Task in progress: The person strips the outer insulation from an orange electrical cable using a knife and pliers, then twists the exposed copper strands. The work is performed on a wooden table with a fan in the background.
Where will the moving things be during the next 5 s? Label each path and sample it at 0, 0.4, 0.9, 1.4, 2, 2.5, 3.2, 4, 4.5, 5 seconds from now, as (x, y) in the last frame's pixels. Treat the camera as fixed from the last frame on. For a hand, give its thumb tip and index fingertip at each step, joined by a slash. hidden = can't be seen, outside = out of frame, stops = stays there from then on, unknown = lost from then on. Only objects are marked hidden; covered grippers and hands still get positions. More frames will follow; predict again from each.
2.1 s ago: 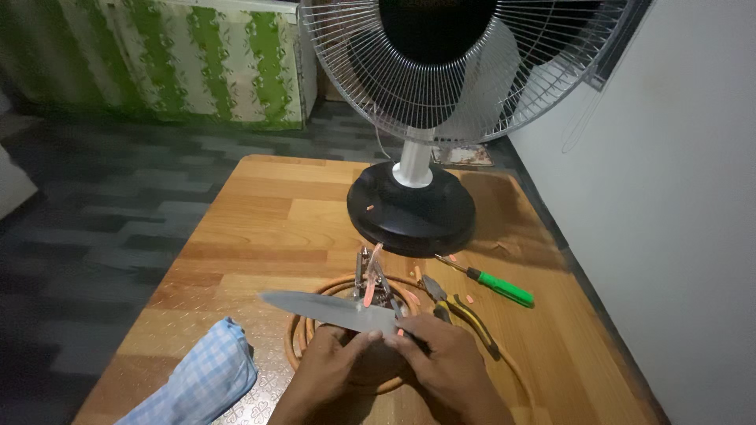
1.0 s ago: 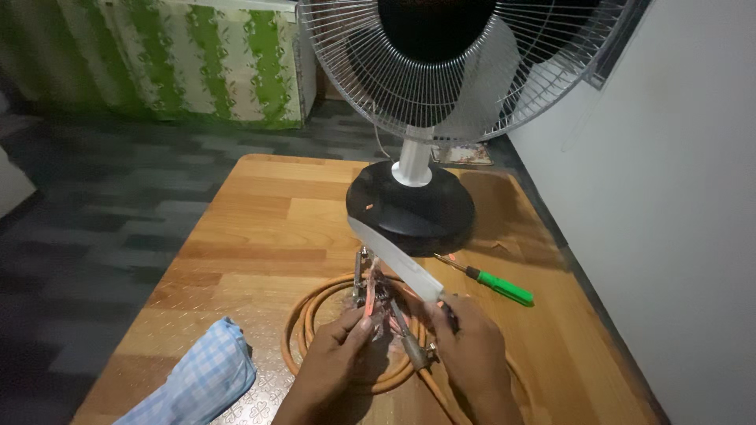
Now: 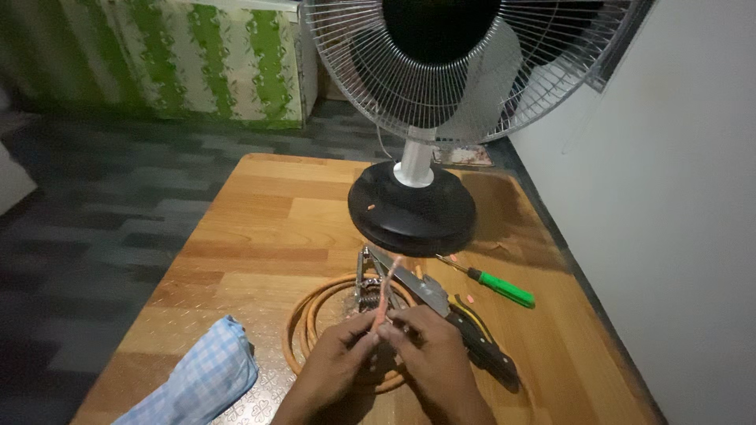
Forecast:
left hand: (377, 336)/(391, 321) (385, 335)/(402, 328) (384, 334)/(400, 330) (395, 345)/(405, 346) (390, 307)/(396, 324) (363, 298)/(378, 303) (366, 303)/(375, 314) (373, 309)/(377, 309) (370, 304)/(380, 307) (348, 287)/(360, 300)
right hand: (386, 331)/(388, 321) (391, 326)/(393, 319) (399, 313)/(400, 311) (414, 300)/(410, 304) (408, 305)/(400, 308) (405, 307)/(396, 302) (408, 311)/(414, 278) (386, 336)/(389, 319) (385, 329)/(383, 323) (373, 325)/(370, 328)

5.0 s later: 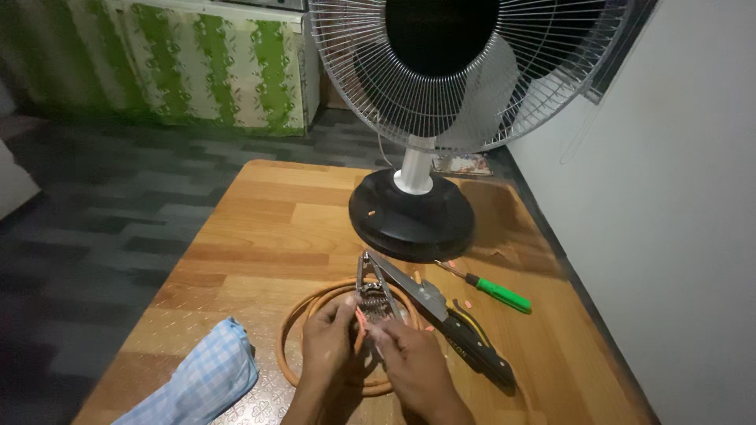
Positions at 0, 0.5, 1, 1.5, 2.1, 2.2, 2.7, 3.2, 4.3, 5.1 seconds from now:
left hand: (351, 294)/(363, 307) (345, 298)/(358, 299) (355, 298)/(364, 306) (357, 305)/(366, 308) (357, 300)/(365, 305) (358, 300)/(367, 304) (371, 309)/(378, 314) (368, 310)/(380, 313) (367, 308)/(376, 316) (369, 319)/(374, 307)
right hand: (376, 332)/(372, 335) (367, 339)/(362, 349) (365, 346)/(370, 323) (381, 322)/(383, 331) (370, 347)/(368, 321) (375, 345)/(370, 323) (378, 332)/(382, 334) (409, 313)/(384, 334) (392, 330)/(399, 362) (373, 351)/(375, 368)

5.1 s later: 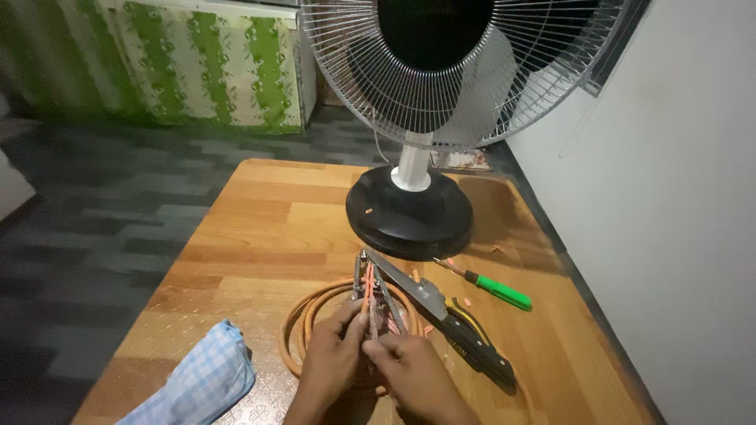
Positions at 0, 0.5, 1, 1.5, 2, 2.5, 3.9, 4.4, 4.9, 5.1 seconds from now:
kitchen knife with black handle: (436, 307) (436, 307) (434, 304) (505, 300) (508, 303) stops
yellow and black pliers: (461, 312) (461, 312) (461, 312) (461, 312) (461, 312) (443, 303) (435, 280) (377, 324) (366, 322) (366, 322)
left hand: (364, 316)/(369, 304) (367, 319)/(374, 312) (364, 316)/(370, 310) (372, 320)/(363, 299) (372, 320)/(359, 308) (371, 323)/(358, 314) (374, 319)/(363, 314) (356, 311)/(376, 315) (349, 307)/(370, 316) (350, 308)/(369, 313)
right hand: (368, 348)/(371, 365) (375, 353)/(369, 341) (447, 323)/(455, 310) (509, 324)/(521, 315) (508, 325)/(523, 320) (442, 335)/(457, 309) (468, 288)/(446, 281) (384, 339)/(379, 325) (358, 379)/(385, 322) (365, 374)/(384, 319)

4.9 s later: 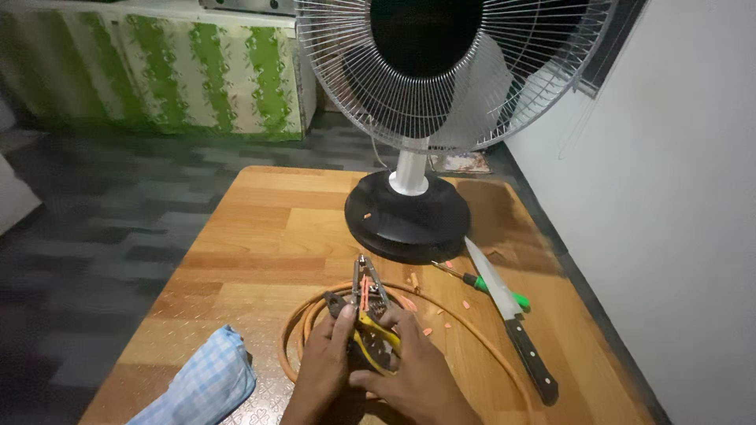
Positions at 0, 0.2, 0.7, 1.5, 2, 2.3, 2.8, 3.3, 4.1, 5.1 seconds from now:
yellow and black pliers: (360, 323) (360, 323) (380, 318) (404, 310) (389, 324) (385, 327) (383, 329) (381, 327) (370, 330) (367, 332)
coiled orange electrical cable: (305, 326) (304, 326) (301, 325) (301, 322) (282, 314) (281, 313) (304, 309) stops
left hand: (347, 310)/(368, 318) (347, 311)/(367, 315) (360, 318)/(359, 327) (360, 322)/(359, 302) (341, 314)/(343, 293) (343, 314)/(346, 296) (350, 330)/(355, 308) (348, 329)/(358, 308) (347, 323)/(345, 311) (346, 326)/(346, 317)
right hand: (356, 381)/(383, 324) (363, 376)/(382, 321) (385, 353)/(395, 335) (399, 347)/(394, 345) (406, 381)/(377, 358) (402, 386)/(375, 364) (396, 384)/(363, 354) (398, 390)/(385, 372) (374, 364)/(374, 369) (382, 389)/(362, 372)

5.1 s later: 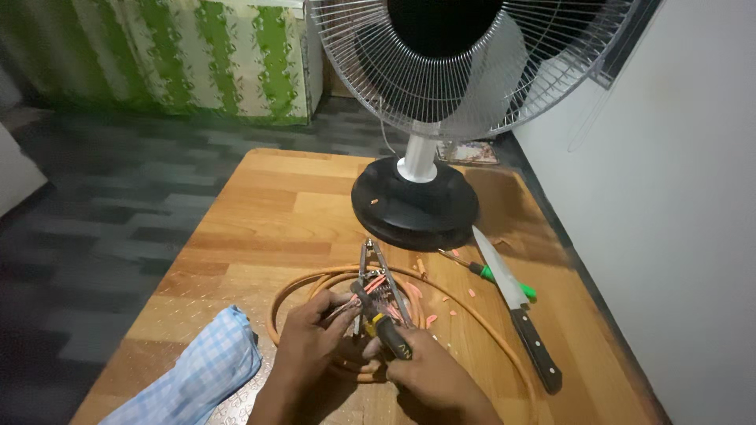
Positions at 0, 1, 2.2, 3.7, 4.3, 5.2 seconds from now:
left hand: (355, 311)/(355, 302) (355, 316)/(348, 321) (353, 308)/(353, 304) (345, 296)/(337, 308) (358, 303)/(356, 307) (357, 316)/(363, 299)
right hand: (390, 373)/(371, 357) (370, 354)/(377, 356) (390, 365)/(370, 346) (361, 347)/(364, 329) (378, 345)/(383, 353) (379, 359)/(373, 358)

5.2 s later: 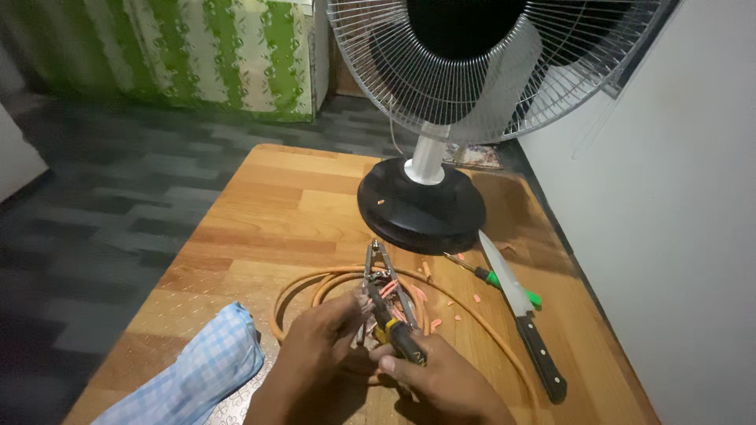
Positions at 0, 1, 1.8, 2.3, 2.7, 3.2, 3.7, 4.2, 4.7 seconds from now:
yellow and black pliers: (389, 322) (387, 321) (399, 308) (401, 309) (434, 296) (458, 295) (461, 293) (452, 299) (448, 307)
left hand: (363, 319)/(369, 302) (365, 313)/(351, 313) (377, 312)/(348, 323) (376, 314)/(349, 325) (377, 313)/(347, 328) (377, 312)/(345, 326) (375, 313)/(344, 327) (365, 300)/(367, 310) (355, 315)/(366, 285)
right hand: (385, 363)/(377, 362) (379, 355)/(389, 363) (382, 334)/(391, 348) (387, 338)/(396, 352) (422, 311)/(418, 331) (461, 301)/(449, 305) (465, 317)/(435, 300) (442, 323)/(457, 327) (436, 325)/(458, 330)

